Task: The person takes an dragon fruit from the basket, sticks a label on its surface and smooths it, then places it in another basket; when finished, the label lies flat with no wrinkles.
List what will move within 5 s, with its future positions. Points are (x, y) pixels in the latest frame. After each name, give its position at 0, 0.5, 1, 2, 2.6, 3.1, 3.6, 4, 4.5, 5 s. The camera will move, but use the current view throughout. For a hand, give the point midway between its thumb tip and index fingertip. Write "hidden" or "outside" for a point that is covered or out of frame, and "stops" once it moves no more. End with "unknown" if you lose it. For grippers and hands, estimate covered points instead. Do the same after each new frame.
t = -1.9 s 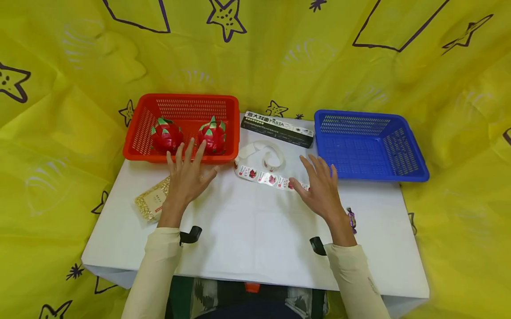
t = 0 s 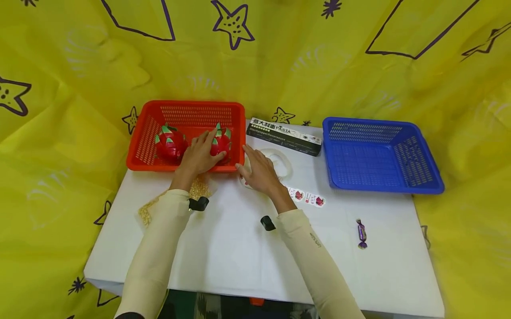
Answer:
red dragon fruit with green tips: (220, 144) (219, 143) (219, 143) (216, 135) (213, 144) (209, 166) (209, 186) (214, 198) (217, 209) (222, 203)
left hand: (223, 141) (229, 144) (229, 146) (228, 139) (225, 145) (221, 165) (224, 184) (227, 198) (230, 208) (233, 205)

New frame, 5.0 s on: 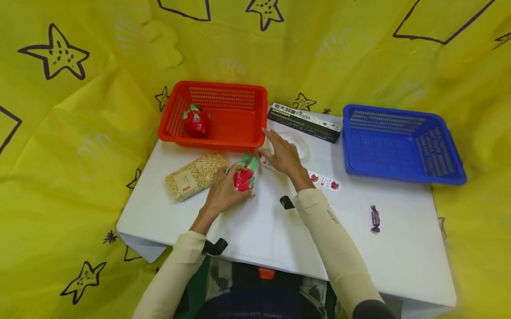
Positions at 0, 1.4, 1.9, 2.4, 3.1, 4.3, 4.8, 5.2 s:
red dragon fruit with green tips: (243, 177) (244, 174) (246, 173) (253, 174) stops
curled white strip of labels: (267, 162) (267, 162) (267, 162) (281, 161) stops
left hand: (252, 181) (253, 178) (255, 176) (262, 176) stops
right hand: (264, 139) (259, 141) (299, 156) (330, 176) (332, 178) (333, 178) (334, 179) (335, 172)

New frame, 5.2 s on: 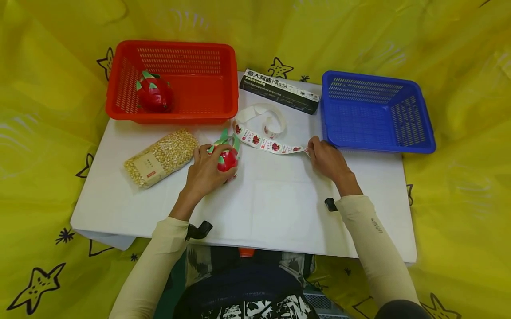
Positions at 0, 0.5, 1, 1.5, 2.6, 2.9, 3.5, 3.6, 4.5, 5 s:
curled white strip of labels: (255, 140) (255, 139) (255, 138) (257, 134) (259, 132) (261, 129) stops
white label with red fruit print: (307, 152) (304, 159) (302, 163) (303, 158) (297, 159) (288, 153) (239, 164) (236, 166) stops
right hand: (314, 149) (309, 156) (310, 161) (312, 151) (298, 155) (289, 149) (245, 161) (241, 163) (235, 159) (242, 161)

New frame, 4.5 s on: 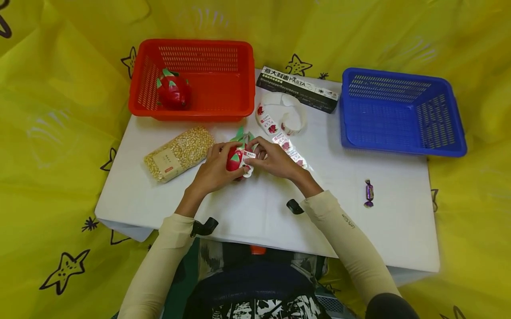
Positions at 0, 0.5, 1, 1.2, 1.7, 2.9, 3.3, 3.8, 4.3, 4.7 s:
red dragon fruit with green tips: (238, 158) (240, 159) (242, 158) (242, 158) (242, 157) (242, 159) (241, 158) (251, 147) (272, 145) (315, 122)
white label with red fruit print: (248, 164) (247, 165) (249, 161) (248, 161) (246, 160) (249, 162) (247, 160) (258, 150) (281, 150) (328, 128)
left hand: (247, 156) (246, 152) (247, 148) (248, 148) (249, 157) (249, 162) (248, 161) (254, 154) (244, 149) (248, 167)
right hand: (250, 157) (257, 159) (257, 175) (255, 176) (257, 157) (244, 155) (242, 153) (252, 143) (274, 144) (320, 121)

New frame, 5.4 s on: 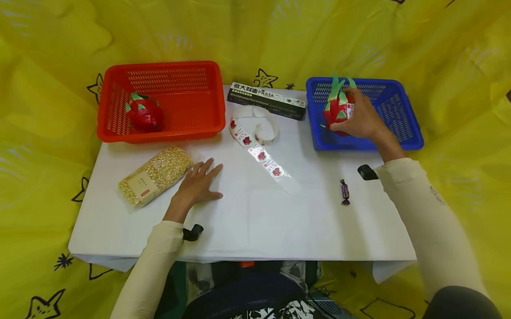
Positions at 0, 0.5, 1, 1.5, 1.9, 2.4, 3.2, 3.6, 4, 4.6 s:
red dragon fruit with green tips: (339, 109) (335, 116) (329, 119) (328, 118) (328, 118) (329, 118) (331, 118) (332, 118) (332, 118) (331, 122)
white label with red fruit print: (349, 111) (339, 120) (333, 123) (332, 121) (333, 121) (336, 121) (339, 119) (340, 119) (340, 119) hidden
right hand: (343, 105) (337, 116) (333, 119) (332, 119) (333, 118) (334, 120) (337, 119) (339, 117) (339, 117) (331, 105)

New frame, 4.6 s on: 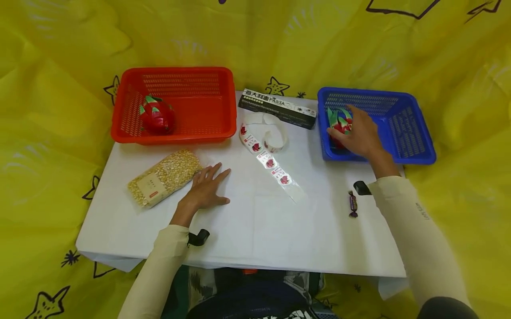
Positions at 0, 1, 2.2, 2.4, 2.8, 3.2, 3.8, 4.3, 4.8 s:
right hand: (343, 115) (239, 117) (232, 121) stops

